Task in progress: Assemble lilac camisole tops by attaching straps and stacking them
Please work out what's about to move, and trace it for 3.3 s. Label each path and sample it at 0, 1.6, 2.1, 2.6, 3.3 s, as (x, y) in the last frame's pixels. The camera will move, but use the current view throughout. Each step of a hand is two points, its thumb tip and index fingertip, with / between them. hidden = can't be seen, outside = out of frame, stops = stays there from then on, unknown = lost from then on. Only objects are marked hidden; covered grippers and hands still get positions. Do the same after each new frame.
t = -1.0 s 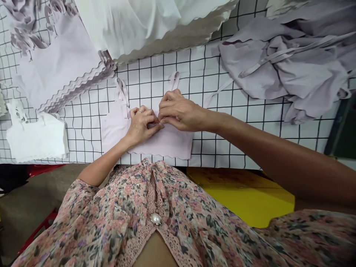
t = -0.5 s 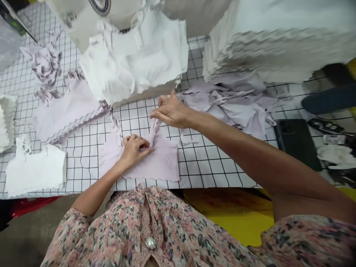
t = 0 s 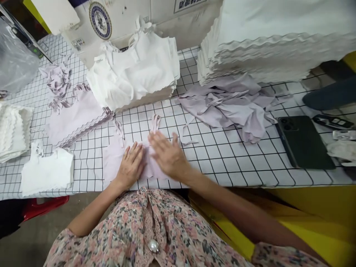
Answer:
lilac camisole top: hidden (249, 110) (290, 111) (230, 123) (168, 138)
left hand: (144, 162)/(146, 148) (142, 159)/(147, 151) (217, 127)/(209, 109) (166, 117)/(178, 113) (142, 134)/(155, 121)
right hand: (150, 150)/(146, 135) (263, 92)/(262, 102) unknown

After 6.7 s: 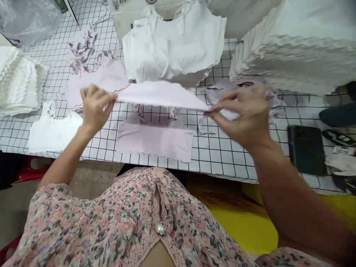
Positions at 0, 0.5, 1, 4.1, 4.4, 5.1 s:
lilac camisole top: (160, 96) (156, 133) (154, 138) (154, 140) (155, 140) (154, 146)
left hand: (115, 100)/(117, 101) (115, 141)/(120, 140) (121, 123)/(125, 120) unknown
right hand: (203, 110)/(206, 114) (197, 145)/(196, 148) (175, 157)/(173, 140) (157, 117)/(157, 121) (162, 114)/(160, 118) (149, 133)/(157, 137)

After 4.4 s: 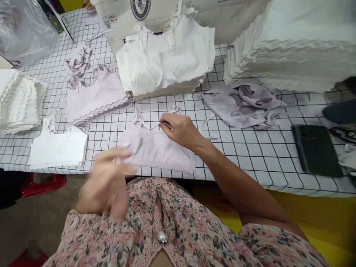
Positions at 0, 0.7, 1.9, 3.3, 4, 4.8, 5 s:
right hand: (161, 124)/(160, 127) (150, 144)/(158, 147) (146, 127)/(148, 130) (140, 140)/(146, 144) (140, 139)/(142, 143) (128, 110)/(137, 113) (134, 110)/(133, 112)

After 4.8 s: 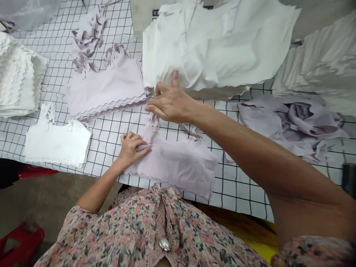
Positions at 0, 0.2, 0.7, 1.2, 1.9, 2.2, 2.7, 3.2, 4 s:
lilac camisole top: (171, 163) (169, 161) (168, 158) (165, 153) (176, 163) (173, 164) stops
left hand: (150, 148)/(145, 148) (148, 147)/(143, 140) (147, 162)/(146, 142) (184, 117)/(183, 115) (204, 129)/(208, 125) (205, 155)/(202, 149) (215, 163)/(220, 168) (212, 139)/(219, 147) (212, 156)/(203, 156)
right hand: (143, 109)/(153, 114) (150, 110)/(147, 111) (183, 179)/(193, 154) (195, 112)/(192, 112) (247, 165)/(243, 167) (205, 185)/(194, 185) (212, 185)/(204, 179) (212, 194)/(206, 188) (215, 153)/(212, 152)

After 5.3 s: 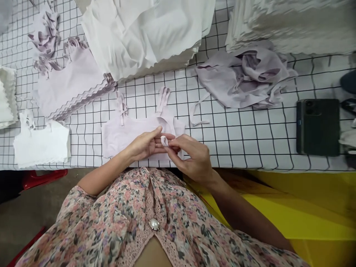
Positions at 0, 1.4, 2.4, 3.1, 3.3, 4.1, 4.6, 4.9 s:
left hand: (166, 125)/(172, 140) (166, 113)/(165, 112) (170, 134)/(163, 135) (162, 136)/(156, 137) (162, 134)/(156, 135) (153, 133)/(151, 128) (155, 133)/(153, 134) (156, 134)/(154, 134)
right hand: (168, 146)/(168, 150) (174, 121)/(172, 124) (174, 114)/(174, 116) (172, 99)/(174, 104) (165, 127)/(166, 127) (163, 122)/(164, 124) (157, 128)/(158, 132) (157, 128)/(159, 133)

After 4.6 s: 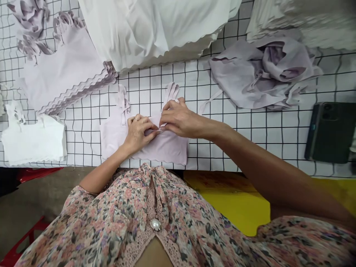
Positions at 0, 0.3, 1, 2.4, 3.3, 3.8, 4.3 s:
lilac camisole top: (144, 142) (144, 142) (144, 141) (139, 134) (143, 126) (143, 121) (38, 31)
left hand: (158, 131)/(156, 132) (159, 132)/(156, 133) (157, 133)/(154, 133) (173, 82)/(173, 84) (110, 133)/(99, 127) (108, 121)/(106, 125) outside
right hand: (161, 126)/(161, 130) (161, 126)/(163, 131) (170, 99)/(164, 104) (153, 156)/(147, 136) (168, 133)/(183, 133) (174, 126)/(182, 112) outside

